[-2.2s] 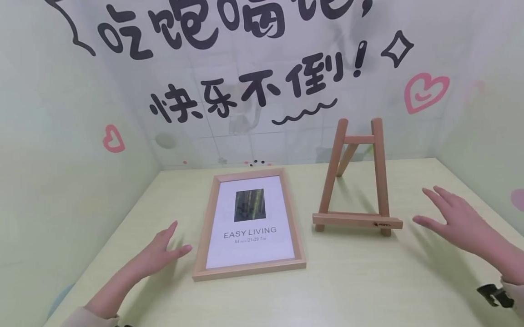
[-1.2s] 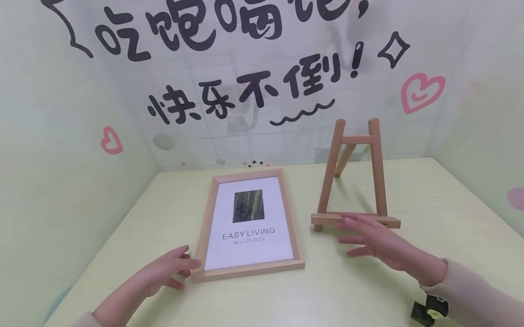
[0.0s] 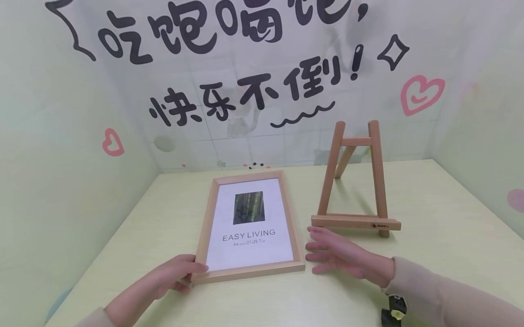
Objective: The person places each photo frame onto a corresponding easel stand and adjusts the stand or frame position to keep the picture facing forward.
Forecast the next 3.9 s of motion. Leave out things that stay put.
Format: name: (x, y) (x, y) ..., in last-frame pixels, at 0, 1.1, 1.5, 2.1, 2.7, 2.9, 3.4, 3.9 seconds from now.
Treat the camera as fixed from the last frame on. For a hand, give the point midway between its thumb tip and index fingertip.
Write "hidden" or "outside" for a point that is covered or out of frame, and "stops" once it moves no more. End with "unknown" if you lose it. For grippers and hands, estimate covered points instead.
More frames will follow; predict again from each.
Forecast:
wooden photo frame with bamboo print: (249, 224) (251, 224) (252, 225) (252, 225) (253, 227) (253, 228) (251, 218) (250, 201)
left hand: (199, 268) (196, 262) (196, 260) (197, 257) (196, 260) (196, 260) (194, 258) (194, 248)
right hand: (302, 231) (296, 239) (294, 240) (298, 241) (299, 243) (299, 244) (299, 241) (299, 234)

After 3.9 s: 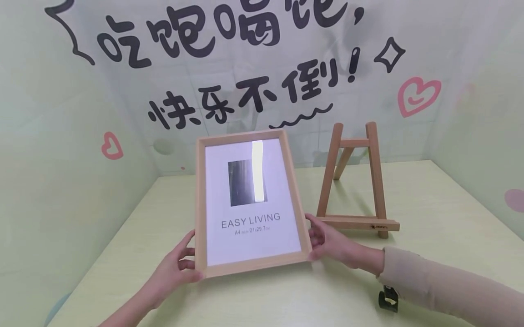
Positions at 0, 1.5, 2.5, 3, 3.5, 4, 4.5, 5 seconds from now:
wooden photo frame with bamboo print: (250, 203) (252, 154) (282, 138) (299, 135) (317, 133) (335, 132) (347, 135) (353, 141)
left hand: (194, 251) (204, 219) (228, 200) (243, 196) (257, 193) (273, 190) (284, 192) (291, 195)
right hand: (298, 235) (308, 200) (333, 189) (349, 190) (364, 189) (378, 189) (391, 192) (398, 196)

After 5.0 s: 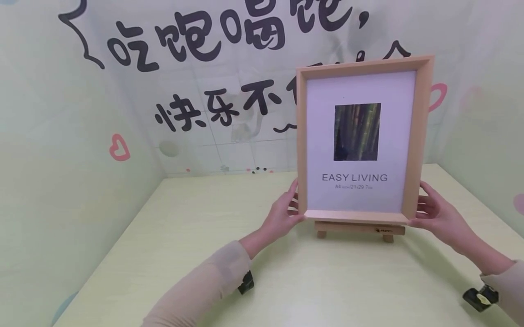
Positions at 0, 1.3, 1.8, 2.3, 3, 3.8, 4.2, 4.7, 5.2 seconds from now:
left hand: (295, 197) (299, 199) (299, 199) (298, 199) (298, 201) (301, 204) stops
right hand: (403, 199) (406, 203) (406, 203) (406, 202) (408, 206) (398, 210) stops

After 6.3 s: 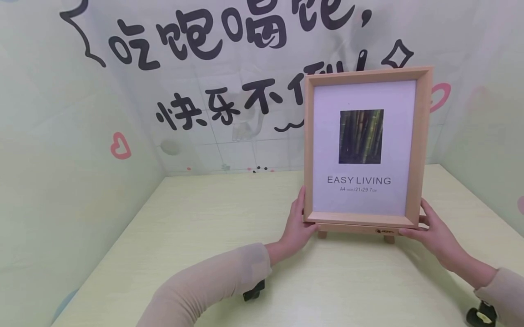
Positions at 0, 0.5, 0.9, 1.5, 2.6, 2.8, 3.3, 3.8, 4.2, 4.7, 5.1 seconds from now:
wooden photo frame with bamboo print: (362, 148) (358, 148) (354, 147) (345, 146) (332, 146) (330, 145) (324, 145) (318, 145) (314, 145) (309, 145) (305, 145)
small wooden easel stand: (360, 230) (356, 228) (353, 227) (346, 226) (334, 223) (331, 223) (326, 222) (320, 222) (316, 221) (312, 220) (309, 221)
left hand: (303, 205) (301, 204) (298, 204) (292, 204) (281, 203) (279, 203) (275, 203) (270, 203) (266, 203) (262, 203) (259, 203)
right hand: (398, 210) (395, 208) (391, 207) (382, 204) (369, 202) (366, 201) (360, 199) (355, 199) (351, 199) (346, 199) (343, 199)

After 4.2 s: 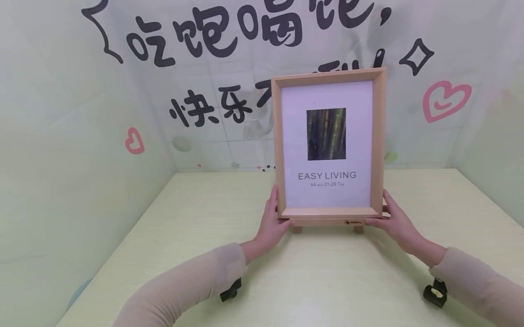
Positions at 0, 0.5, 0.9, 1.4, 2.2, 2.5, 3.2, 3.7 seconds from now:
wooden photo frame with bamboo print: (327, 145) (322, 145) (318, 145) (314, 145) (309, 144) stops
small wooden easel stand: (327, 223) (323, 221) (320, 222) (316, 221) (311, 220) (310, 220) stops
left hand: (277, 202) (273, 202) (269, 202) (266, 201) (262, 201) stops
right hand: (364, 201) (359, 200) (355, 200) (351, 199) (346, 198) (344, 198) stops

